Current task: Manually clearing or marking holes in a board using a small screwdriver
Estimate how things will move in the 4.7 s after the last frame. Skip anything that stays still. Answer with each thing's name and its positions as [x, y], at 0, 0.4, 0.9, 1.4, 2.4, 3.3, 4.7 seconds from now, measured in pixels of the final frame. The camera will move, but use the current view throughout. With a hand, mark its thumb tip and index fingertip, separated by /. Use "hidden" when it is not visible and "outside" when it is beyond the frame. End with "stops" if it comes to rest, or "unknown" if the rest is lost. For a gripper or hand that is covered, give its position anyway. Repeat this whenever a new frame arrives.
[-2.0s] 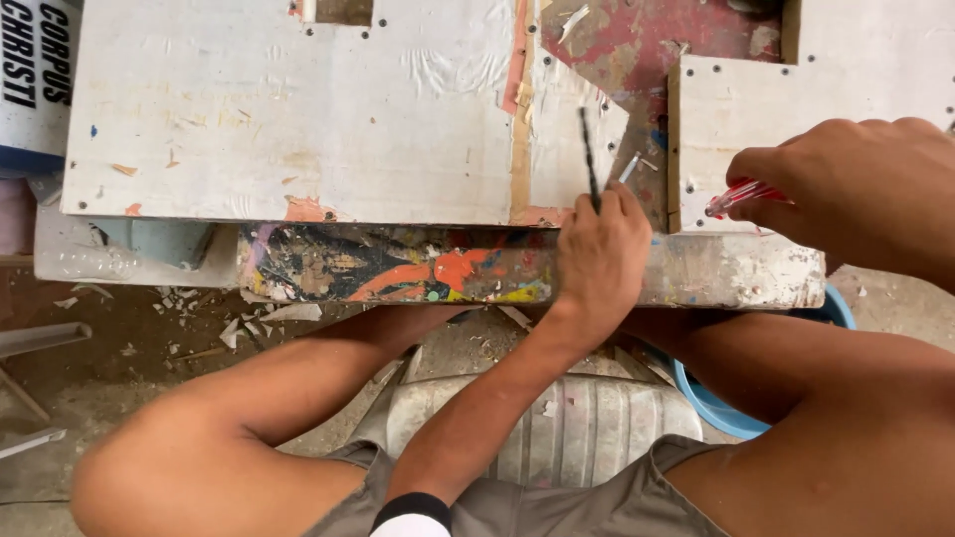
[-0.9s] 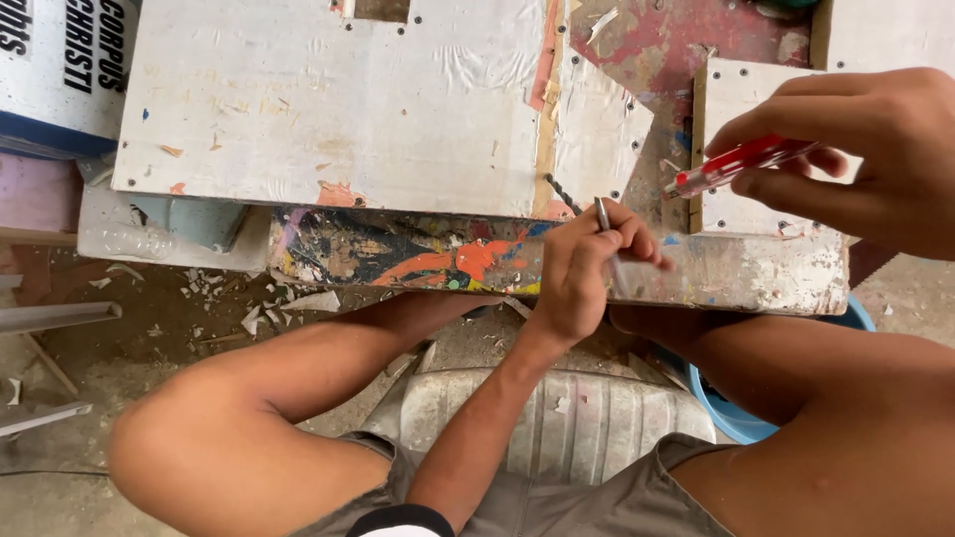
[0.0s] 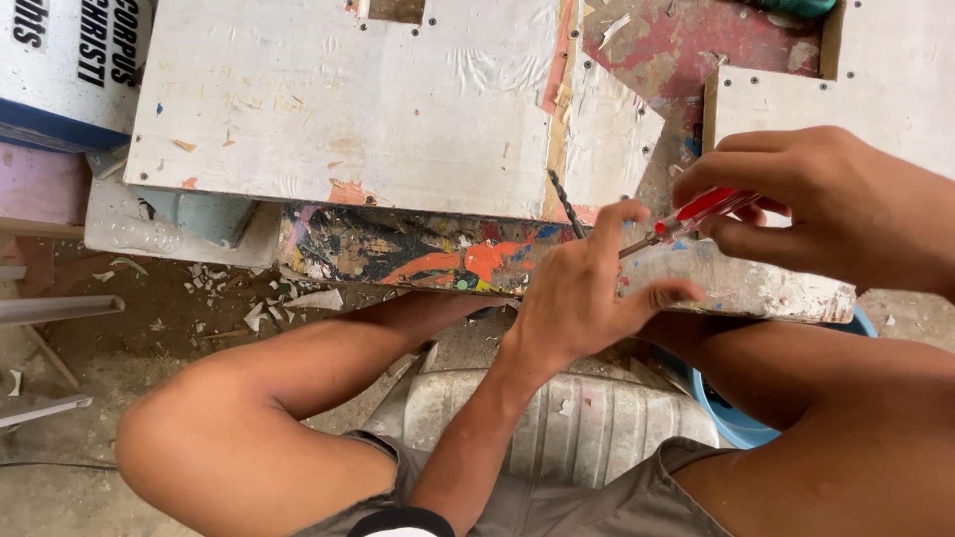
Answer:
black drill bit: [566, 204] [581, 217] [557, 167] [588, 199] [592, 191] [588, 202] [611, 196]
red screwdriver handle: [710, 207] [710, 247] [748, 221] [660, 154] stops
metal screwdriver shaft: [636, 246] [650, 267] [652, 226] [683, 98] stops
left hand: [691, 301]/[641, 223] [687, 329]/[642, 234] [675, 261]/[630, 161] [699, 294]/[664, 286] [558, 198]/[559, 173] [578, 190]/[602, 165] [623, 198]/[606, 200]
right hand: [711, 227]/[681, 206] [713, 266]/[698, 234] [744, 238]/[761, 202] [732, 199]/[731, 154] [640, 212]/[623, 198] [578, 214]/[571, 215] [598, 212]/[610, 220]

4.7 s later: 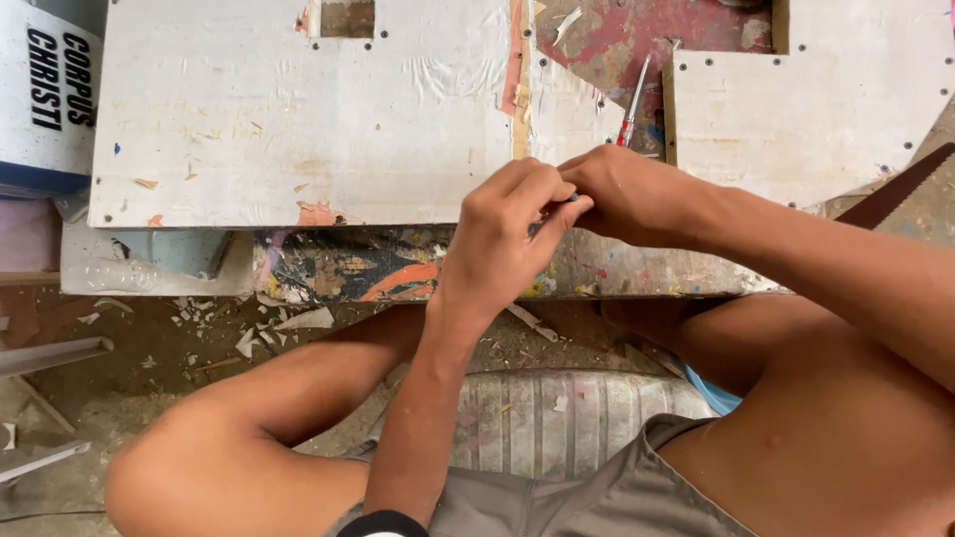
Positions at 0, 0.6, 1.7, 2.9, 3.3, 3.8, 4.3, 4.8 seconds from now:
black drill bit: [573, 197] [560, 192] [531, 233] hidden hidden [553, 219] hidden hidden
left hand: [581, 199]/[565, 203] [575, 197]/[571, 193] [524, 235]/[520, 163] [462, 163]/[476, 147] [460, 160]/[473, 144] [454, 143]/[473, 130] [450, 152]/[472, 140] [448, 144]/[469, 132]
right hand: [566, 212]/[578, 219] [549, 215]/[565, 215] [593, 215]/[601, 224] [577, 197]/[595, 208] [563, 225]/[567, 207] [563, 221]/[572, 239] [578, 222]/[593, 217] [573, 226]/[591, 241]

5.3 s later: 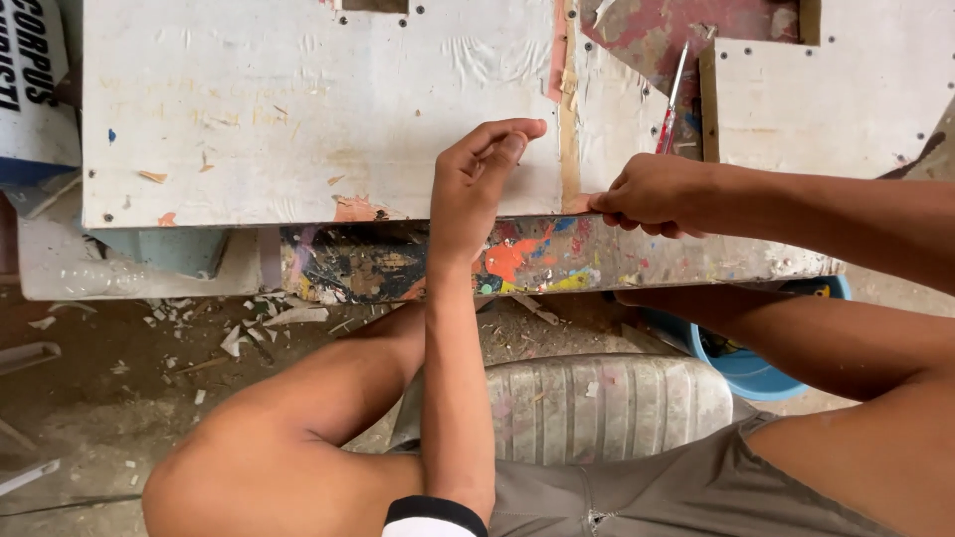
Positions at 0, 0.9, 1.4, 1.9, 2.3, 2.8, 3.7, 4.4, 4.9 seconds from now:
black drill bit: hidden [597, 207] [602, 208] [607, 208] [681, 216] [666, 255] [663, 253] [711, 190] [711, 190]
red screwdriver handle: [664, 133] [664, 133] [664, 133] [664, 133] [664, 133] [664, 133] [664, 133] [681, 105] [727, 61]
metal screwdriver shaft: [679, 73] [679, 73] [679, 73] [679, 73] [679, 73] [679, 73] [679, 73] [689, 66] [728, 11]
left hand: [523, 135]/[540, 122] [522, 143]/[540, 132] [514, 130]/[533, 120] [537, 140]/[546, 125] [586, 196]/[584, 176] [587, 202]/[589, 187] [589, 185]/[580, 186] [664, 123]/[659, 125] [736, 61]/[722, 59]
right hand: [597, 199]/[613, 230] [649, 195]/[646, 196] [633, 221]/[642, 229] [607, 201]/[608, 233] [679, 205]/[654, 227] [651, 249]/[635, 269] [649, 248]/[632, 268] [705, 239]/[695, 215] [754, 221]/[740, 203]

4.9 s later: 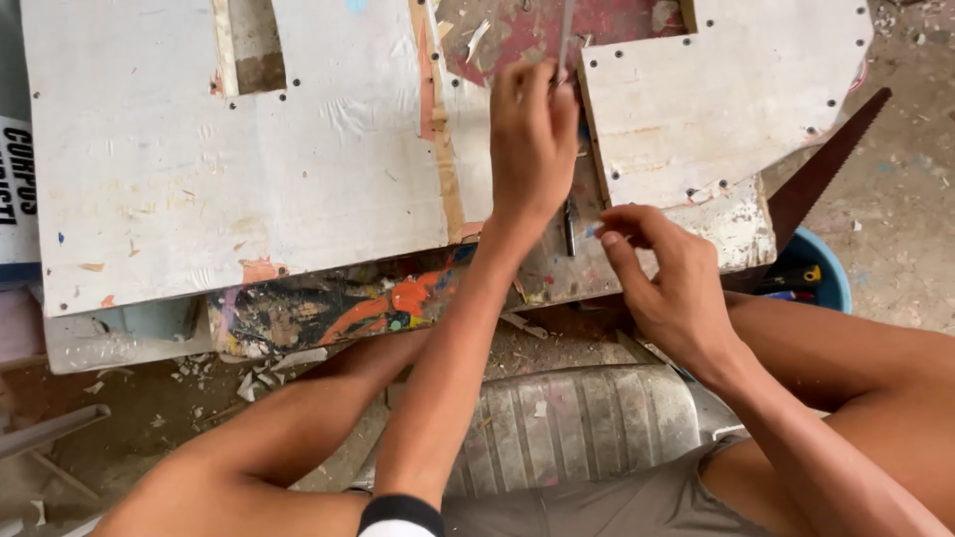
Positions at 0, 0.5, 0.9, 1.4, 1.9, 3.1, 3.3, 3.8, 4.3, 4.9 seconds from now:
red screwdriver handle: [561, 84] [523, 235] [493, 358] [505, 369] [504, 370] [493, 358] [500, 358] [490, 337] [487, 318] [555, 300]
metal screwdriver shaft: [566, 33] [687, 183] [530, 329] [533, 353] [535, 357] [508, 268] [491, 265] [477, 265] [480, 240] [524, 233]
left hand: [565, 84]/[564, 81] [563, 354]/[579, 364] [532, 360]/[509, 317] [546, 390]/[510, 335] [546, 391]/[505, 354] [494, 309]/[501, 316] [486, 302]/[509, 308] [485, 297]/[494, 309] [486, 269]/[479, 297] [356, 137]/[341, 122]
right hand: [610, 236]/[603, 218] [693, 179]/[683, 181] [544, 325]/[543, 317] [537, 346]/[539, 341] [552, 353]/[564, 352] [563, 273]/[565, 241] [511, 333]/[502, 321] [499, 351]/[495, 335] [484, 347]/[481, 300] [559, 314]/[542, 256]

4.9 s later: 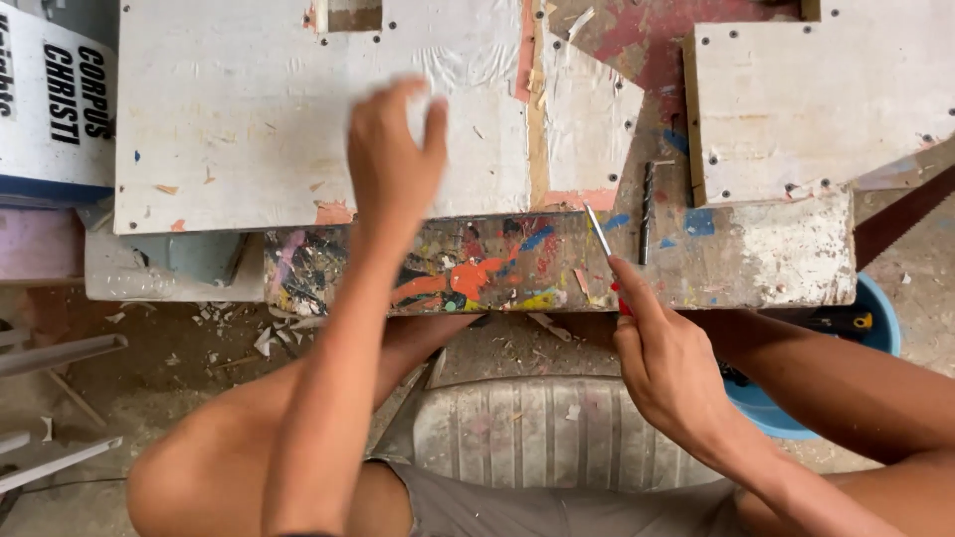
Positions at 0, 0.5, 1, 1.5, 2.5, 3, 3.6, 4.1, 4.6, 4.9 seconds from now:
red screwdriver handle: [624, 304] [619, 297] [611, 292] [600, 297] [607, 302] [606, 291] [633, 297] [618, 291] [604, 285] [637, 299]
metal screwdriver shaft: [598, 231] [590, 233] [581, 228] [574, 223] [577, 232] [578, 224] [587, 229] [582, 226] [582, 227] [590, 228]
left hand: [447, 106]/[433, 88] [460, 13]/outside [459, 12]/outside [462, 17]/outside [455, 17]/outside [458, 19]/outside [458, 27]/outside stops
right hand: [627, 320]/[617, 258] [623, 316]/[606, 258] [614, 315]/[601, 254] [579, 315]/[586, 250] [607, 323]/[601, 258] [596, 316]/[595, 247] [633, 305]/[610, 249] [596, 313]/[599, 247] [612, 302]/[597, 247] [638, 288]/[605, 241]

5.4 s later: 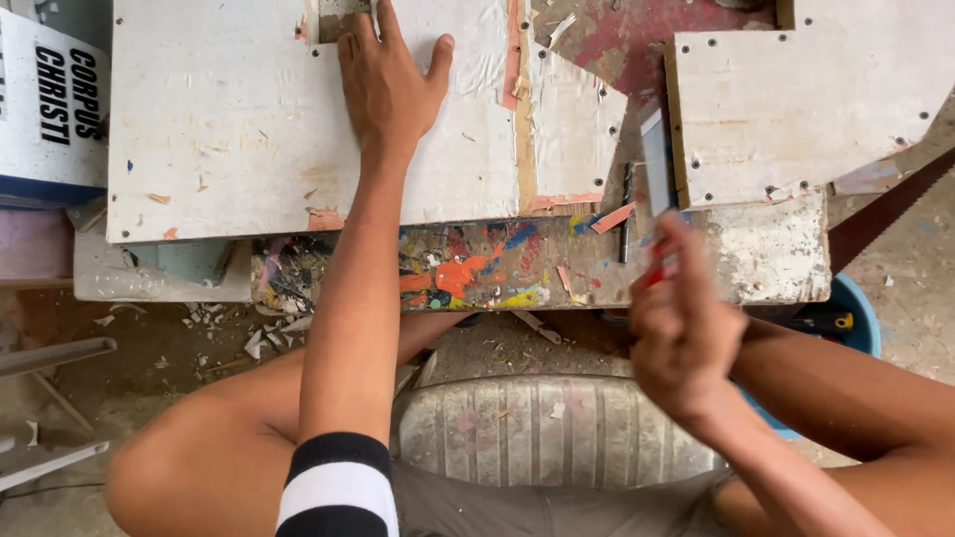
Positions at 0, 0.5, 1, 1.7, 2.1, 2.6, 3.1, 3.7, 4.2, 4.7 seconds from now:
red screwdriver handle: [661, 263] [637, 244] [625, 220] [608, 203] [605, 201] [588, 201] [562, 198] [557, 202] [631, 175] [585, 195]
metal screwdriver shaft: [655, 161] [585, 202] [580, 178] [557, 162] [556, 154] [541, 161] [523, 167] [511, 177] [622, 94] [549, 157]
left hand: [445, 35]/outside [567, 215]/[566, 177] [575, 209]/[565, 200] [563, 197]/[553, 191] [556, 194]/[551, 187] [514, 154]/[521, 155] [485, 139]/[488, 142] [473, 138]/[476, 144] [514, 155]/[510, 148] [557, 198]/[546, 175]
right hand: [681, 289]/[669, 231] [628, 258]/[624, 227] [603, 227]/[617, 207] [588, 205]/[587, 184] [584, 200]/[587, 181] [559, 205]/[573, 186] [560, 205]/[563, 185] [564, 203]/[558, 190] [605, 174]/[622, 151] [584, 193]/[580, 182]

